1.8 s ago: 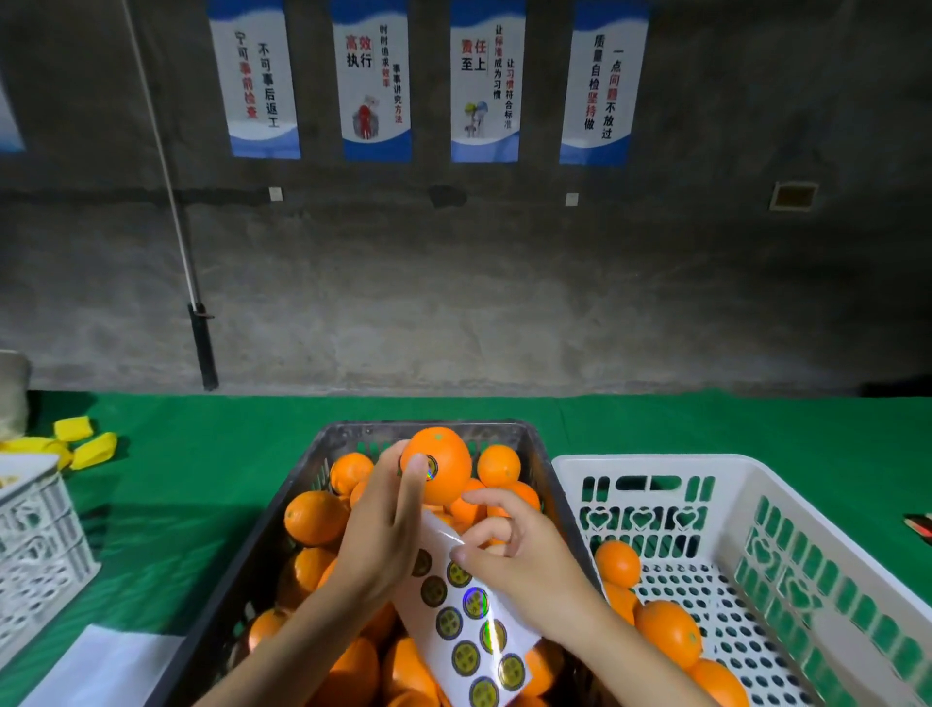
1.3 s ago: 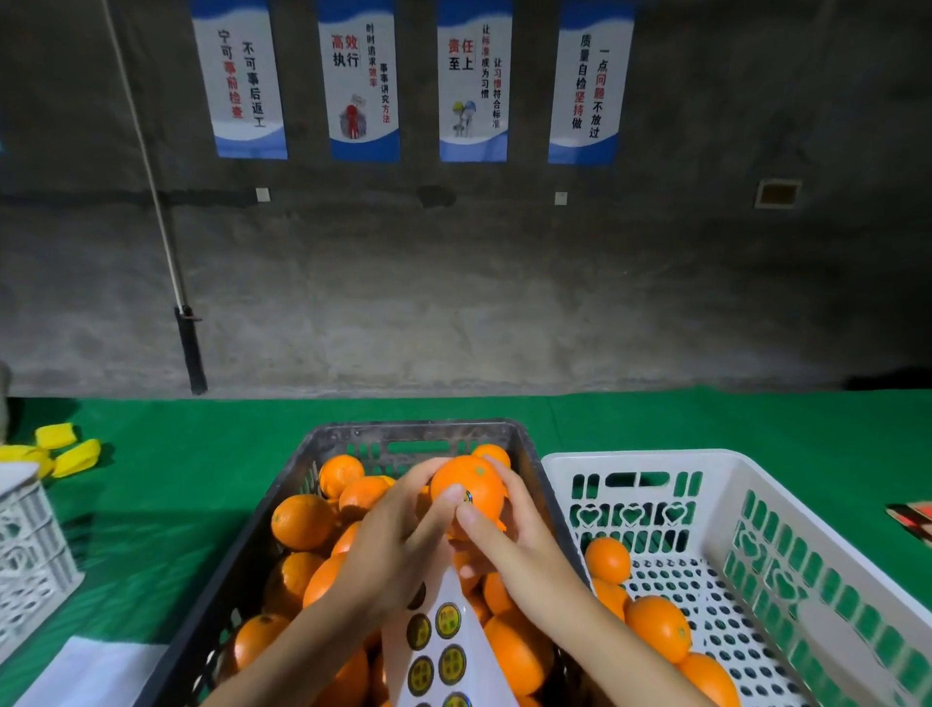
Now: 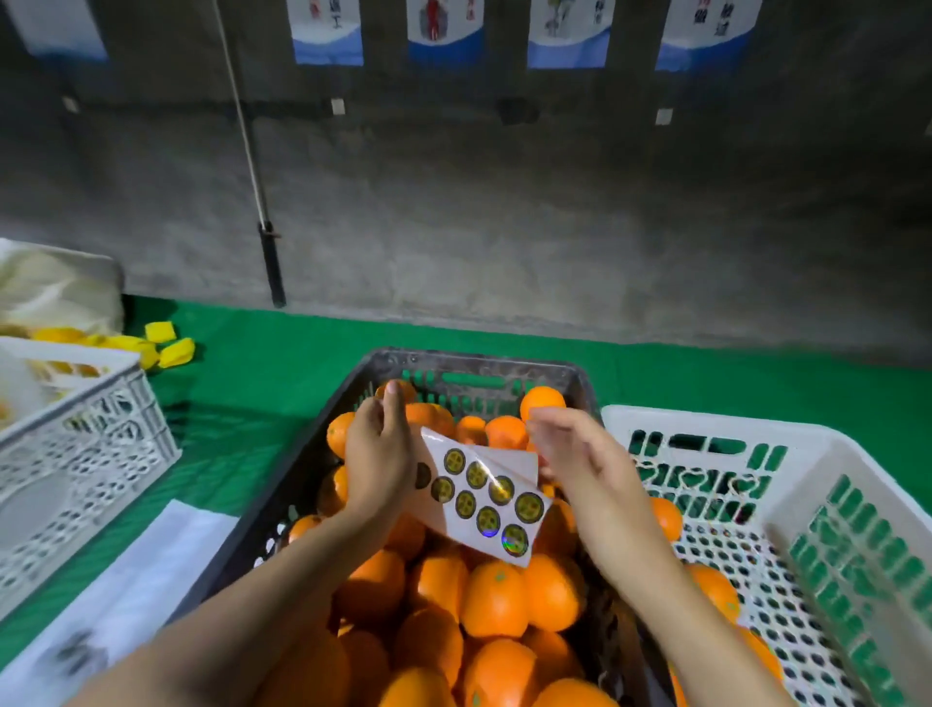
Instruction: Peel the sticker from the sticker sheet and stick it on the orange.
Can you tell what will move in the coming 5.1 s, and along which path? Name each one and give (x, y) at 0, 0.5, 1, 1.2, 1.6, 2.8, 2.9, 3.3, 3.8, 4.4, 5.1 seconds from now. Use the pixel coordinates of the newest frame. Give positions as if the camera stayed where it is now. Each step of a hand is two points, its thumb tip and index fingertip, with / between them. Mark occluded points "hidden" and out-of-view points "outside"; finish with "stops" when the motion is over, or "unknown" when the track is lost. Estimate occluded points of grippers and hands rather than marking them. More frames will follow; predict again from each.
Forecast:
white sticker sheet: (478, 496) (498, 473) (482, 495) (472, 499) (485, 505) (465, 506) (458, 458) (441, 439) (442, 446) stops
orange: (494, 599) (494, 599) (494, 599) (494, 599) (494, 599) (494, 599) (494, 599) (494, 599) (494, 599) (494, 599) (480, 613)
left hand: (392, 380)/(398, 424) (422, 383)/(421, 391) (461, 487)/(452, 455) (457, 507)/(444, 424) (466, 488)/(469, 477) (440, 466)/(458, 464) (403, 441)/(421, 437) (379, 430)/(395, 425) (385, 433)/(396, 431) stops
right hand: (541, 422)/(524, 406) (518, 474)/(543, 432) (513, 493)/(545, 446) (509, 491)/(542, 444) (513, 487)/(540, 440) (508, 498)/(498, 495) (528, 489)/(511, 501) (463, 601)/(473, 606) (460, 594)/(483, 596) (467, 596)/(485, 595) (469, 593)/(493, 544)

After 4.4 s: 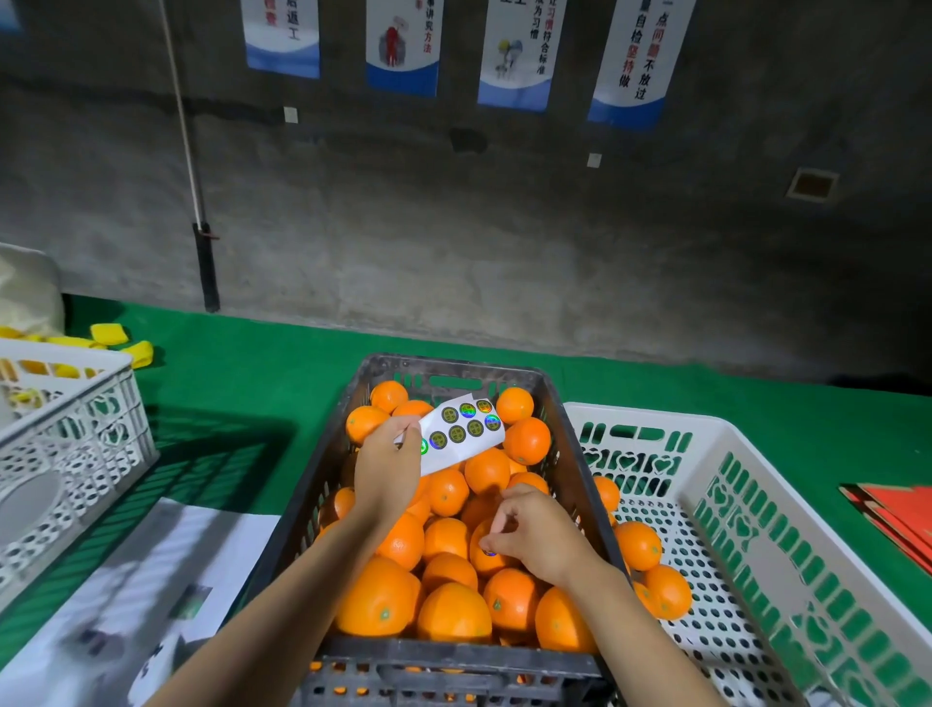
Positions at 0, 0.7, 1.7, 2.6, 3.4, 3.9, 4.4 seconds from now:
white sticker sheet: (457, 431) (456, 431) (458, 429) (467, 434) (480, 469) (477, 473) (477, 482)
orange: (491, 548) (496, 546) (549, 470) (623, 464) (651, 500) stops
round gold sticker: (488, 548) hidden hidden (641, 470) (697, 503) hidden hidden
round gold sticker: hidden hidden hidden hidden (418, 451) (425, 460) (432, 469)
left hand: (413, 422)/(417, 418) (412, 420)/(417, 418) (414, 420)/(422, 422) (423, 425)/(432, 425) (444, 439)/(450, 441) (475, 467)/(468, 440) (468, 461)/(471, 451)
right hand: (478, 542)/(491, 541) (480, 540)/(490, 508) (545, 446)/(560, 447) (637, 473)/(580, 437) (501, 466)/(517, 443) (497, 461)/(490, 455) (486, 475)/(490, 458)

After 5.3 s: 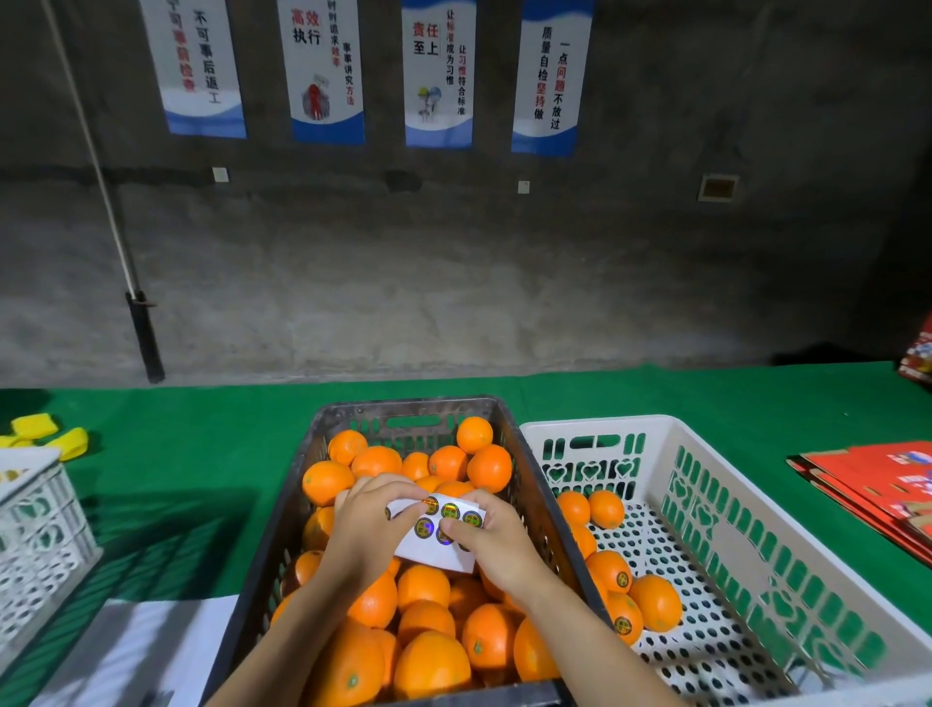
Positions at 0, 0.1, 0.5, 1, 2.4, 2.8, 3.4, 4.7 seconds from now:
white sticker sheet: (435, 531) (436, 530) (436, 532) (436, 534) (454, 511) (467, 503) (466, 507) (449, 560)
orange: (424, 587) (424, 587) (424, 587) (424, 587) (424, 587) (424, 587) (434, 586) (460, 480)
round gold sticker: (389, 513) (389, 512) (388, 513) (389, 515) (424, 573) (427, 574) hidden (445, 478)
left hand: (421, 503)/(428, 497) (420, 503)/(427, 499) (419, 501)/(424, 493) (426, 505)/(430, 502) (432, 560)/(436, 552) (426, 580)/(436, 551) (434, 552)/(434, 523) (425, 544)/(431, 457)
right hand: (440, 521)/(444, 513) (440, 520)/(446, 516) (441, 520)/(446, 518) (441, 522)/(448, 523) (477, 501)/(479, 503) (496, 494)/(497, 498) (497, 497)/(498, 498) (436, 502)/(471, 446)

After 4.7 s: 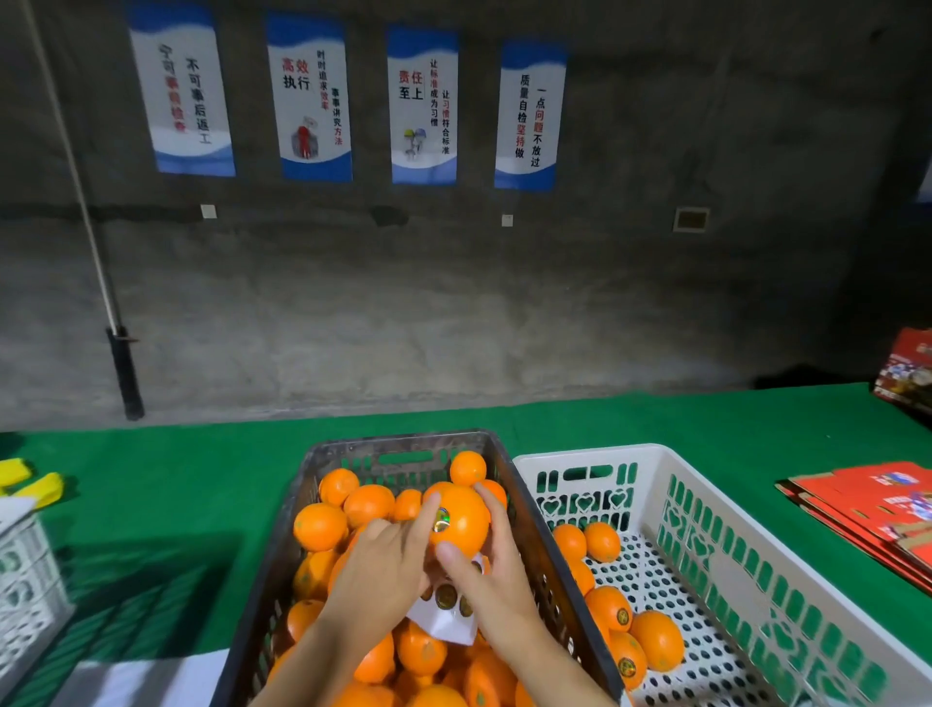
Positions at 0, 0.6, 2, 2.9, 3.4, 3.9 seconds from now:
white sticker sheet: (447, 605) (436, 567) (432, 570) (429, 575) stops
orange: (457, 520) (566, 525) (637, 591) stops
round gold sticker: (441, 519) hidden (655, 607) stops
left hand: (422, 589)/(426, 497) (427, 528)/(409, 536) (432, 575)/(414, 550) (429, 559)/(427, 546) (422, 555)/(415, 541) (413, 556)/(413, 550)
right hand: (434, 545)/(467, 485) (593, 523)/(523, 512) (451, 551)/(444, 557) (451, 565)/(431, 569) (445, 559)/(424, 556) (443, 560)/(423, 556)

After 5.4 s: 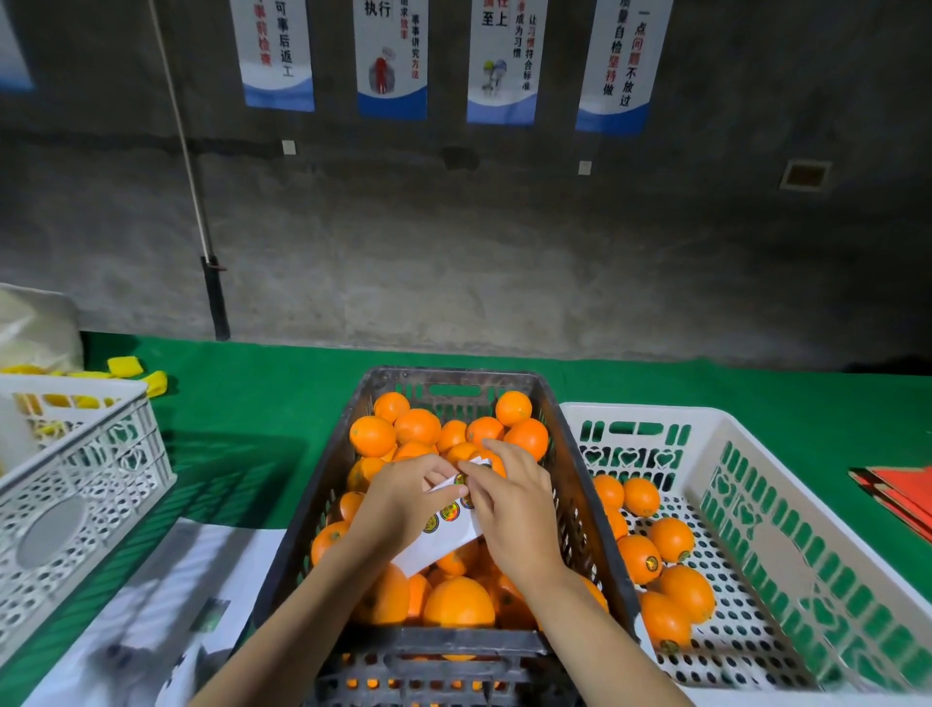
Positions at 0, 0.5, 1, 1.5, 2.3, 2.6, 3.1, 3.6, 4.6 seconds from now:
white sticker sheet: (441, 522) (440, 530) (398, 448) (390, 450) (385, 449) (388, 449) (362, 433) (388, 442) (457, 509)
orange: (380, 595) (380, 595) (380, 595) (380, 595) (380, 595) (380, 595) (380, 591) (532, 456) (729, 576)
round gold sticker: (462, 480) (450, 496) (437, 515) (387, 571) (386, 575) (386, 572) (392, 573) hidden hidden
round gold sticker: hidden hidden (386, 396) (377, 397) (372, 397) (374, 397) (340, 378) (359, 387) (491, 459)
left hand: (466, 486)/(458, 484) (449, 481)/(461, 486) (365, 433)/(380, 457) (358, 432)/(368, 428) (353, 432)/(362, 427) (355, 432)/(364, 427) (332, 427)/(341, 449) (354, 435)/(368, 451) (449, 470)/(459, 462)
right hand: (471, 483)/(461, 464) (468, 501)/(462, 495) (441, 511)/(437, 514) (389, 565)/(383, 563) (387, 569)/(376, 554) (403, 559)/(385, 552) (380, 603)/(379, 591) (557, 452)/(510, 460) (492, 471)/(495, 443)

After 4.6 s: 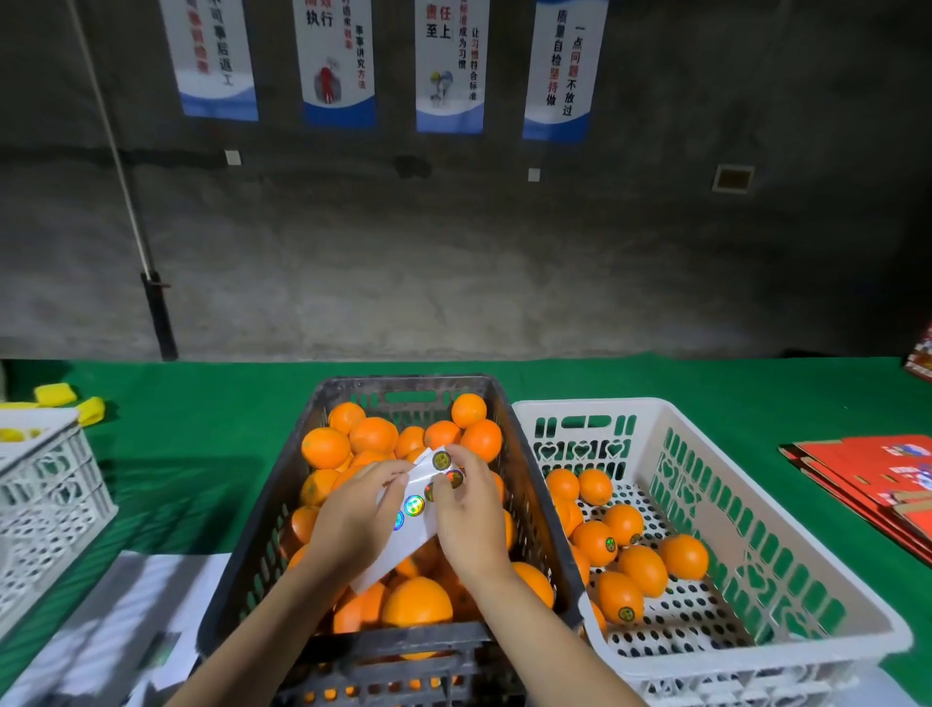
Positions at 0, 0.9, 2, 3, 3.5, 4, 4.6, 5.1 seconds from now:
white sticker sheet: (409, 513) (402, 525) (392, 538) (367, 494) (377, 493) (379, 501) (382, 456) hidden
orange: (417, 603) (417, 603) (417, 603) (417, 603) (417, 603) (421, 586) (461, 500) hidden
round gold sticker: (441, 461) (445, 487) hidden (414, 563) (416, 586) hidden hidden hidden
left hand: (400, 475)/(410, 467) (407, 481)/(422, 474) (412, 484)/(423, 487) (330, 444)/(340, 461) (348, 448)/(355, 455) (345, 453)/(349, 471) (334, 463)/(333, 476) unknown
right hand: (442, 473)/(444, 445) (421, 477)/(428, 477) (421, 483)/(415, 470) (421, 556)/(410, 562) (436, 587)/(407, 586) (407, 611)/(408, 559) (442, 517)/(458, 482) unknown

